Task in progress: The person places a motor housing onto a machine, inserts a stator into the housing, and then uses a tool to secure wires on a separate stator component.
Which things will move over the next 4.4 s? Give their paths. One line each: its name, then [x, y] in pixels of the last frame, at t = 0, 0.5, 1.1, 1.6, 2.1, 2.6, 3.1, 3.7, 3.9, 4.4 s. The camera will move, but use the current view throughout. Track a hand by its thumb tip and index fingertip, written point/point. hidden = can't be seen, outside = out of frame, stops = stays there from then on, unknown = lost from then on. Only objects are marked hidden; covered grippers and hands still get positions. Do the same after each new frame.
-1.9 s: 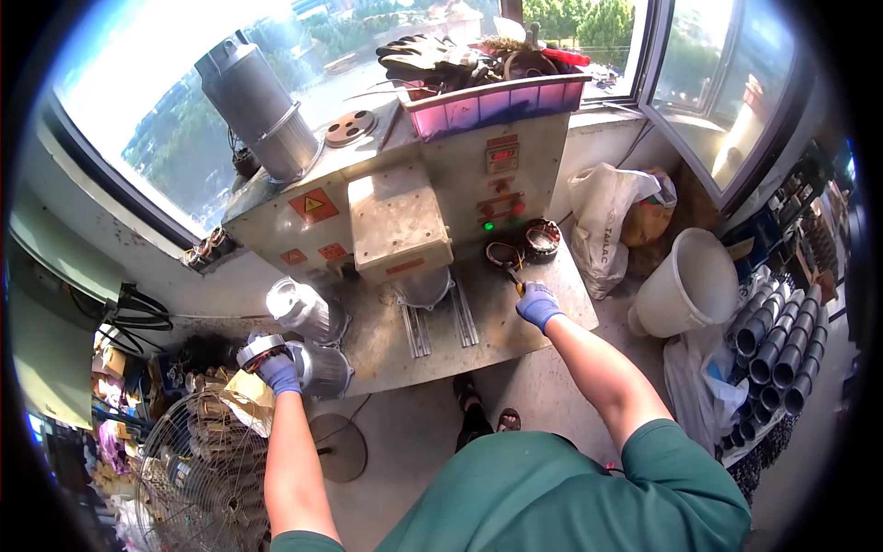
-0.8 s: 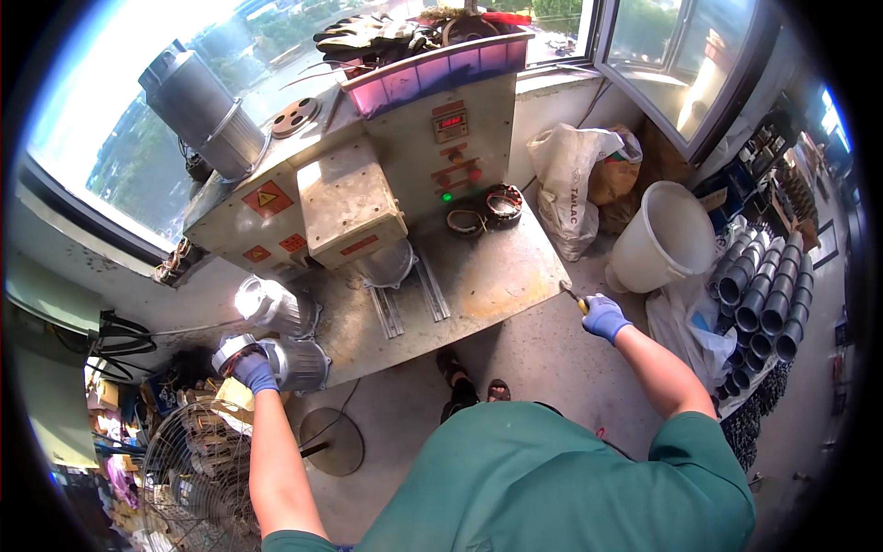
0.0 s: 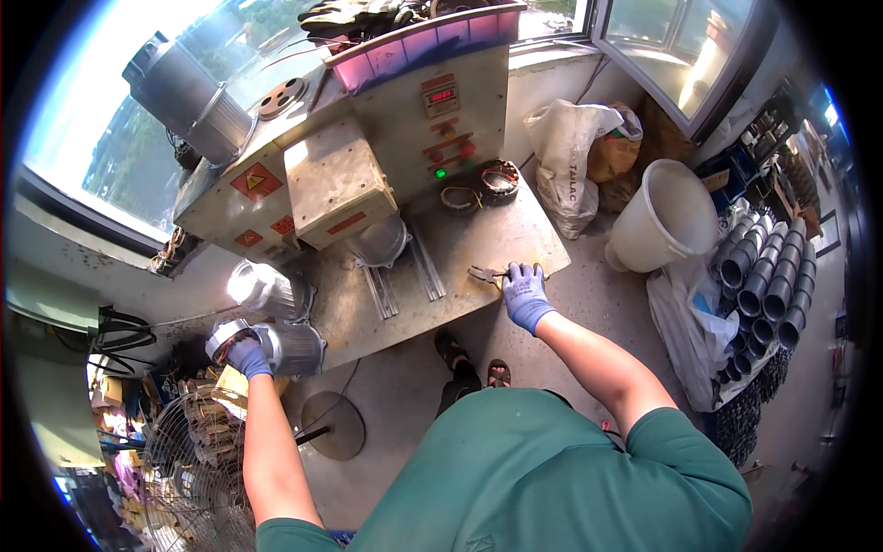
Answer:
yellow-handled pliers: [494, 276] [494, 281] [490, 273] [493, 283] [579, 318] [589, 302] [581, 281] [537, 297] [561, 290] [557, 268]
left hand: [249, 336]/[242, 336] [250, 336]/[244, 338] [246, 327]/[238, 328] [246, 328]/[242, 334] [250, 333]/[233, 330] [237, 328]/[220, 322] [236, 331]/[220, 327] [233, 330]/[218, 327] [241, 327]/[225, 325] [246, 325]/[241, 329]
right hand: [511, 289]/[510, 280] [513, 294]/[511, 287] [508, 284]/[508, 276] [514, 297]/[513, 291] [585, 343]/[582, 340] [593, 325]/[591, 305] [592, 298]/[592, 285] [552, 316]/[550, 306] [567, 311]/[569, 300] [571, 287]/[568, 279]

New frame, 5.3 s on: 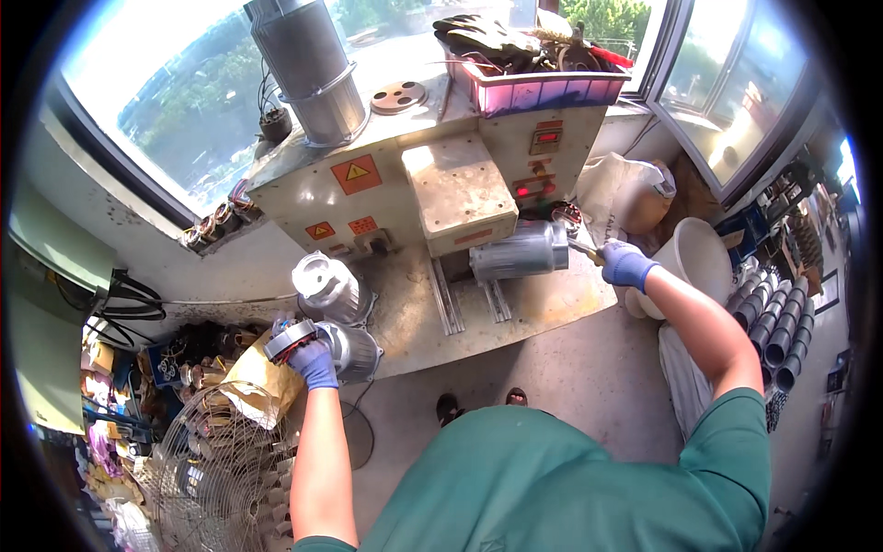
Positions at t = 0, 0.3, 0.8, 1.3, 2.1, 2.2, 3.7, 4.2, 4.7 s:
yellow-handled pliers: [589, 251] [589, 283] [527, 285] [526, 294] [629, 302] [628, 303] hidden [631, 305] [632, 305]
gray metal motor housing: [521, 253] [542, 270] [545, 264] [546, 268] [572, 287] [568, 292] [550, 316] [559, 307] [559, 307]
copper-wound stator ring: [291, 341] [292, 343] [294, 343] [296, 341] [582, 283] [579, 287] [564, 304] stops
left hand: [290, 323]/[283, 313] [288, 328]/[283, 315] [290, 328]/[288, 313] [291, 325]/[288, 310] [578, 301]/[575, 299] [577, 303]/[573, 302] [573, 314]/[563, 312] stops
right hand: [605, 267]/[603, 263] [587, 303]/[594, 297] [526, 318]/[540, 300] [520, 317]/[538, 294] [636, 331]/[628, 319] [637, 334]/[631, 324] unknown

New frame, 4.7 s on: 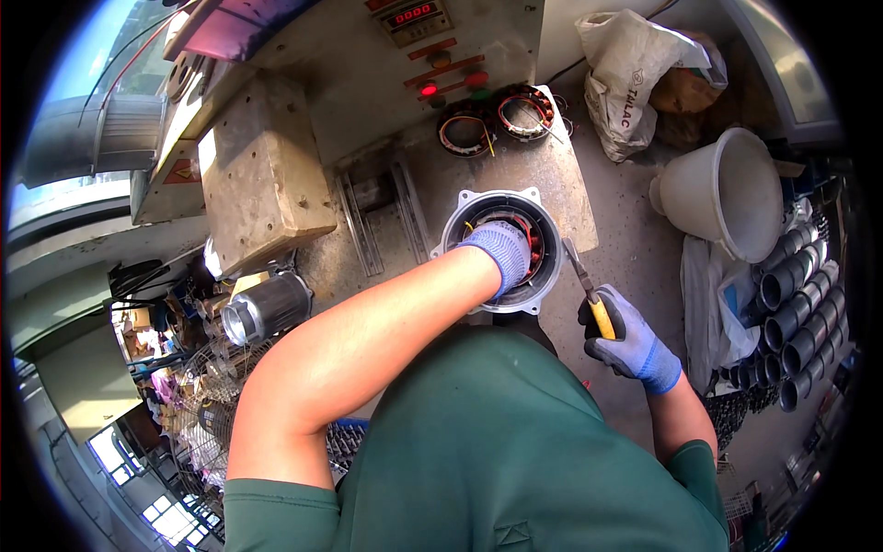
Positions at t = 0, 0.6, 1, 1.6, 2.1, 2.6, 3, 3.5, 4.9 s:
yellow-handled pliers: [592, 294] [591, 294] [602, 291] [604, 273] [594, 274] [478, 324] [491, 304] [571, 269] [562, 315]
gray metal motor housing: [499, 251] [497, 250] [498, 246] [498, 239] [501, 226] [501, 220] [504, 211] [497, 221] [486, 208]
copper-wound stator ring: [508, 247] [505, 245] [509, 241] [508, 238] [509, 233] [508, 228] [509, 223] [501, 227] [494, 219]
left hand: [520, 266]/[509, 257] [520, 269]/[521, 248] [526, 262]/[513, 246] [521, 259]/[514, 243] [505, 259]/[515, 241] [493, 253]/[501, 236] [496, 245]/[506, 231] [497, 253]/[510, 236] [496, 236]/[497, 240]
right hand: [594, 346]/[590, 321] [595, 346]/[591, 321] [599, 343]/[588, 297] [567, 294]/[574, 275] [572, 313]/[575, 286] [493, 344]/[486, 320] [496, 331]/[498, 304] [557, 306]/[558, 289] [548, 352]/[551, 330]

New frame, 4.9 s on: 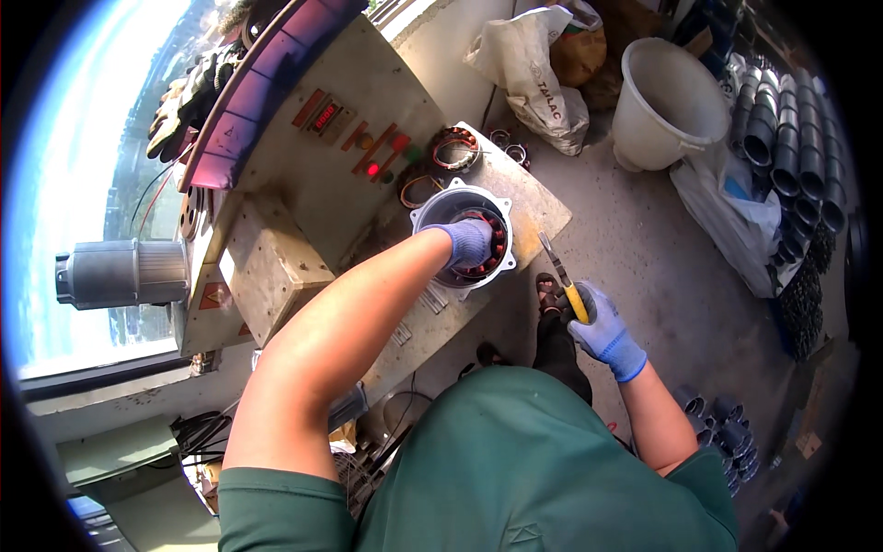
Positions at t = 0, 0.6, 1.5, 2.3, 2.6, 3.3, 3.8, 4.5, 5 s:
yellow-handled pliers: [567, 283] [575, 292] [521, 284] [561, 243] [582, 280] [581, 278] [583, 305] [618, 410] [617, 394]
gray metal motor housing: [462, 237] [475, 228] [482, 223] [480, 231] [481, 234] [494, 243] [514, 246] [612, 371] [602, 353]
copper-wound stator ring: [473, 243] [485, 234] [490, 229] [491, 233] [492, 240] [503, 249] [518, 255] [585, 325] [605, 349]
left hand: [481, 255]/[486, 259] [485, 250]/[480, 246] [485, 250]/[488, 245] [488, 257]/[489, 250] [492, 262]/[502, 252] [524, 253]/[521, 253] [547, 257]/[546, 267] [622, 383]/[628, 373] [528, 400]/[529, 410]
right hand: [574, 322]/[565, 302] [583, 328]/[572, 304] [538, 298]/[531, 282] [559, 286]/[557, 266] [599, 320]/[575, 287] [592, 322]/[576, 292] [582, 346]/[579, 328] [610, 431]/[613, 422] [613, 403]/[616, 395]

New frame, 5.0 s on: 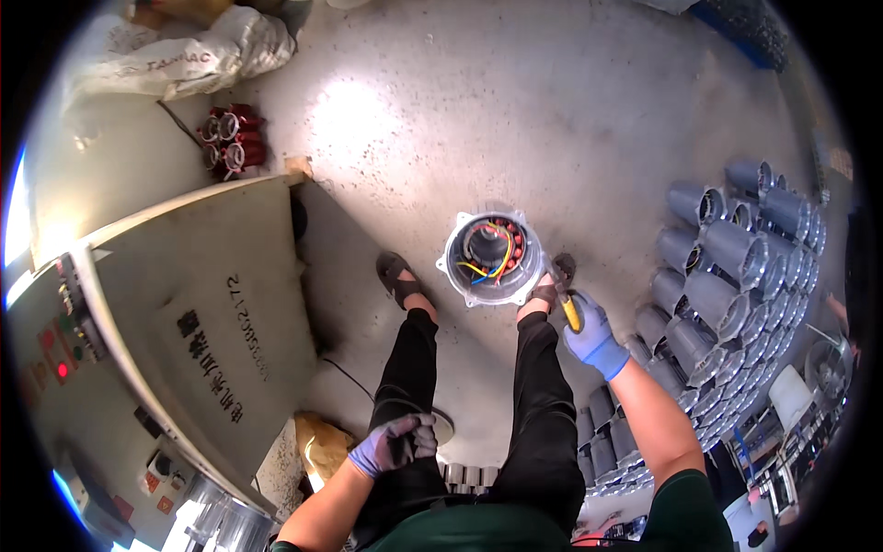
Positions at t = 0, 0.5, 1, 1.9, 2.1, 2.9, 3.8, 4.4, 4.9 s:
yellow-handled pliers: [566, 301] [542, 228] [545, 241] [528, 255] [528, 251] [526, 241] [603, 257] [643, 250] [580, 317]
gray metal motor housing: [491, 257] [493, 201] [489, 212] [490, 203] [493, 203] [476, 214] [598, 204] [659, 209] [650, 206]
copper-wound stator ring: [493, 247] [487, 194] [486, 202] [489, 195] [491, 195] [478, 207] [594, 204] [654, 207] [647, 207]
left hand: [409, 421]/[431, 422] [426, 417]/[450, 444] [416, 428]/[429, 451] [414, 425]/[432, 448] [411, 423]/[428, 447] [406, 423]/[422, 448] [412, 409]/[423, 426] [411, 406]/[422, 422] [406, 389]/[416, 396]
right hand: [569, 319]/[565, 305] [543, 239]/[544, 229] [551, 254]/[549, 240] [520, 278]/[521, 260] [521, 269]/[521, 261] [528, 254]/[529, 246] [588, 268]/[591, 263] [622, 248]/[629, 245] [577, 330]/[578, 332]

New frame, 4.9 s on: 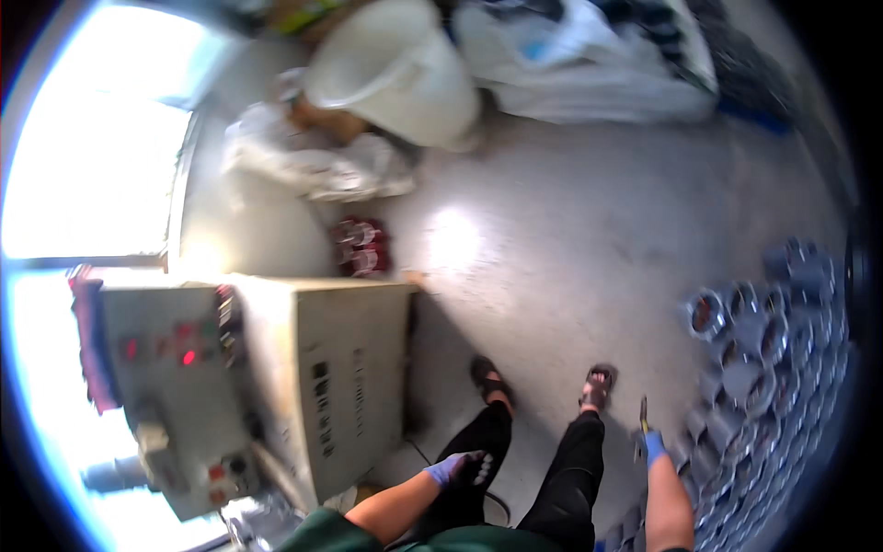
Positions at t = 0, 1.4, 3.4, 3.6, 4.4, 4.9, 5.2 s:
yellow-handled pliers: [644, 420] hidden [289, 334] [290, 332] [288, 322] stops
gray metal motor housing: hidden outside [248, 427] [248, 427] [248, 427] [248, 427] hidden
copper-wound stator ring: hidden hidden [275, 349] [275, 349] [271, 396] [250, 377] [245, 427]
left hand: [489, 455]/[495, 462] outside [309, 412]/[302, 413] [294, 370]/[283, 374] [266, 399]/[284, 392] [242, 396]/[257, 388] [240, 439]/[280, 478]
right hand: [641, 430]/[642, 433] [545, 342]/[549, 335] [310, 328]/[311, 320] [315, 326]/[306, 320] [249, 317]/[265, 306] [217, 435]/[233, 434] [242, 494]/[252, 488]

